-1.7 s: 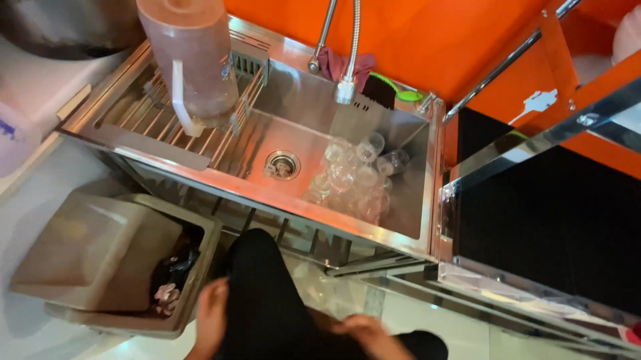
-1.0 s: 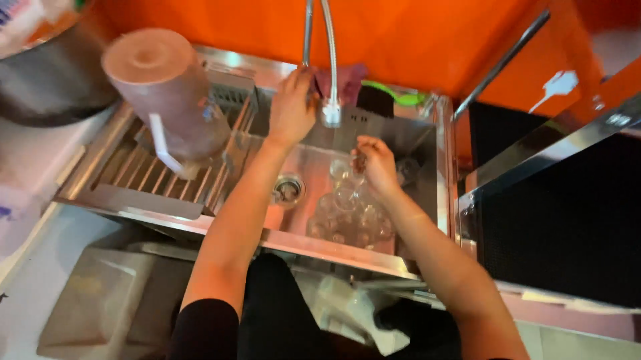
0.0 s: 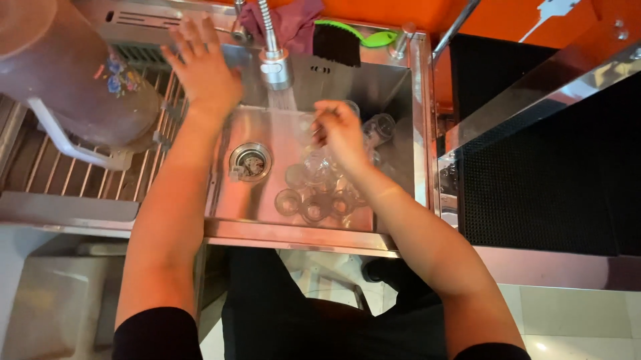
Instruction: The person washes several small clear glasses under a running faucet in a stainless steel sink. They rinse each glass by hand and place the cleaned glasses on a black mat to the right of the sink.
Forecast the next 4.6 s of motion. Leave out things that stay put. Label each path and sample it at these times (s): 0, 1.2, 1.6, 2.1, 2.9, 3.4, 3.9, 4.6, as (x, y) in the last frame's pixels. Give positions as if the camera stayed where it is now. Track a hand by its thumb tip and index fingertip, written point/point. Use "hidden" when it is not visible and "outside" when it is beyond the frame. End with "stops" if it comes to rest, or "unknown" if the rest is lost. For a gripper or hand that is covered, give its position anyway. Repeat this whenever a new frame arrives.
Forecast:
small clear glass: hidden (295, 122) (305, 125) (296, 124) (296, 129) (302, 135) (303, 129) (308, 135)
left hand: (241, 67)/(207, 18) (287, 136)/(287, 134) (305, 127)/(301, 136) (287, 112)/(294, 120) (301, 116)/(307, 118) (308, 146)/(306, 143) (304, 133)/(311, 127) (302, 143)/(310, 143)
right hand: (323, 115)/(317, 107) (280, 137)/(293, 105) (287, 139)/(302, 109) (301, 99)/(286, 118) (320, 105)/(305, 108) (309, 101)/(296, 116) (310, 108)/(308, 116) (315, 101)/(297, 122)

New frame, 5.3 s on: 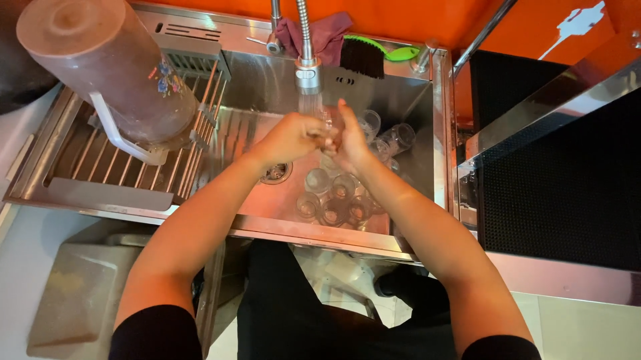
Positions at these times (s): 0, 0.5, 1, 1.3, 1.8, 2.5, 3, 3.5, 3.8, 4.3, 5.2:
small clear glass: (330, 127) (330, 126) (330, 129) (332, 126) (329, 128) (323, 132) (315, 125) (320, 133) (310, 121) (312, 118) (304, 118)
left hand: (333, 147)/(332, 141) (328, 141)/(332, 137) (327, 140)/(329, 146) (328, 137)/(332, 141) (324, 142)/(332, 136) (321, 140)/(327, 134) (322, 120)/(327, 118) (330, 131)/(321, 147) (301, 88)/(305, 111) (310, 102)/(315, 113) (294, 93)/(306, 107)
right hand: (342, 104)/(320, 115) (345, 104)/(323, 122) (345, 104)/(322, 122) (344, 105)/(327, 111) (339, 104)/(322, 114) (338, 106)/(311, 122) (331, 104)/(321, 109) (332, 108)/(321, 117) (305, 132)/(323, 100) (318, 120)/(324, 102) (298, 136)/(316, 94)

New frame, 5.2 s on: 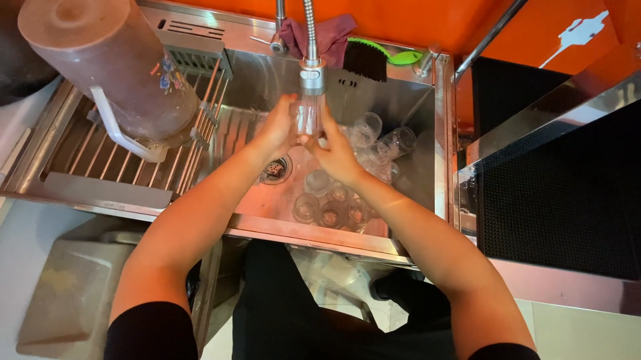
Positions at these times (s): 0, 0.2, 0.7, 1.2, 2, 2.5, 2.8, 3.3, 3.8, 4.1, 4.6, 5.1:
small clear glass: (306, 118) (306, 115) (319, 127) (317, 129) (323, 125) (322, 127) (326, 129) (329, 128) (325, 138) (318, 136) (317, 124) (312, 118)
left hand: (297, 93)/(309, 107) (292, 94)/(304, 98) (335, 121)/(331, 106) (305, 100)/(303, 120) (311, 116)/(315, 127) (311, 121)/(309, 120) (336, 141)/(323, 138) (330, 141)/(332, 136) (324, 146)/(332, 144) (321, 135)/(326, 133) (301, 108)/(307, 117) (292, 96)/(305, 109)
right hand: (300, 136)/(319, 95) (308, 127)/(318, 97) (341, 108)/(316, 126) (305, 127)/(315, 116) (312, 124)/(331, 106) (308, 146)/(324, 115) (316, 140)/(326, 111) (319, 147)/(325, 114) (313, 161)/(316, 131) (303, 152)/(318, 122) (304, 137)/(319, 111) (305, 135)/(321, 106)

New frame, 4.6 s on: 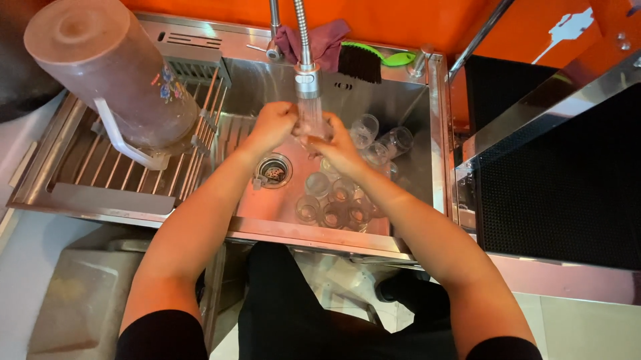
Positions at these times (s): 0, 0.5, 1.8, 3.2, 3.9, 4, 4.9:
small clear glass: (314, 128) (308, 122) (322, 129) (352, 141) (460, 191) (502, 183) (515, 187)
left hand: (298, 113)/(304, 122) (288, 101)/(301, 114) (315, 118)/(314, 111) (301, 143)/(301, 143) (367, 195)/(368, 189) (376, 204)/(374, 199) (326, 198)/(329, 182)
right hand: (301, 141)/(314, 115) (302, 139)/(316, 110) (309, 125)/(328, 117) (333, 170)/(350, 139) (451, 207)/(484, 172) (498, 199)/(537, 168) (444, 220)/(455, 209)

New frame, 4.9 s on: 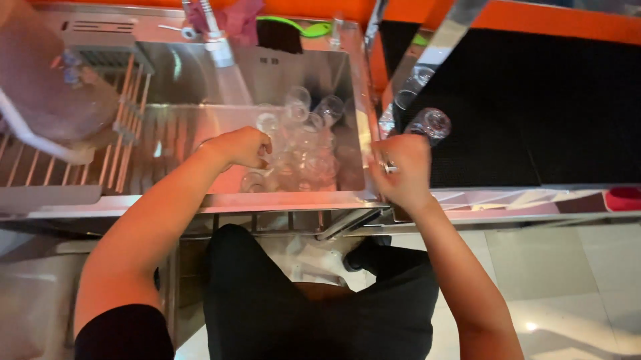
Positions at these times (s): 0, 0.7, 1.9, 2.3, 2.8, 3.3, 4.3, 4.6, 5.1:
small clear glass: hidden hidden (237, 115) (243, 115) (242, 106) (240, 104) (239, 109) (242, 109) (250, 104)
left hand: (266, 169)/(267, 154) (240, 134)/(246, 136) (230, 114)/(233, 110) (237, 102)/(233, 103) (239, 95)/(238, 93) (231, 89)/(242, 98) (228, 83)/(255, 100) (224, 80)/(254, 108) (245, 112)/(237, 102)
right hand: (361, 160)/(368, 148) (301, 132)/(308, 131) (226, 132)/(226, 115) (230, 134)/(241, 104) (229, 122)/(245, 97) (228, 106)/(239, 75) (243, 82)/(237, 77) (246, 92)/(245, 82) (259, 72)/(254, 89)

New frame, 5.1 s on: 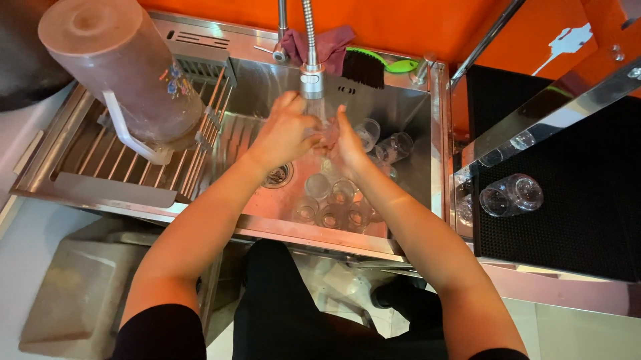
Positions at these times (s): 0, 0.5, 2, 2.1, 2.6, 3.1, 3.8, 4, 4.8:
left hand: (320, 143)/(314, 133) (316, 146)/(313, 149) (332, 150)/(334, 142) (338, 150)/(340, 139) (325, 154)/(337, 143) (327, 149)/(329, 148) (324, 144)/(332, 140) (325, 151)/(325, 154) (328, 153)/(337, 147)
right hand: (342, 106)/(328, 118) (348, 103)/(324, 119) (340, 109)/(331, 113) (340, 115)/(335, 110) (335, 115)/(316, 128) (335, 110)/(311, 134) (336, 115)/(326, 129) (339, 116)/(323, 132) (337, 110)/(326, 118)

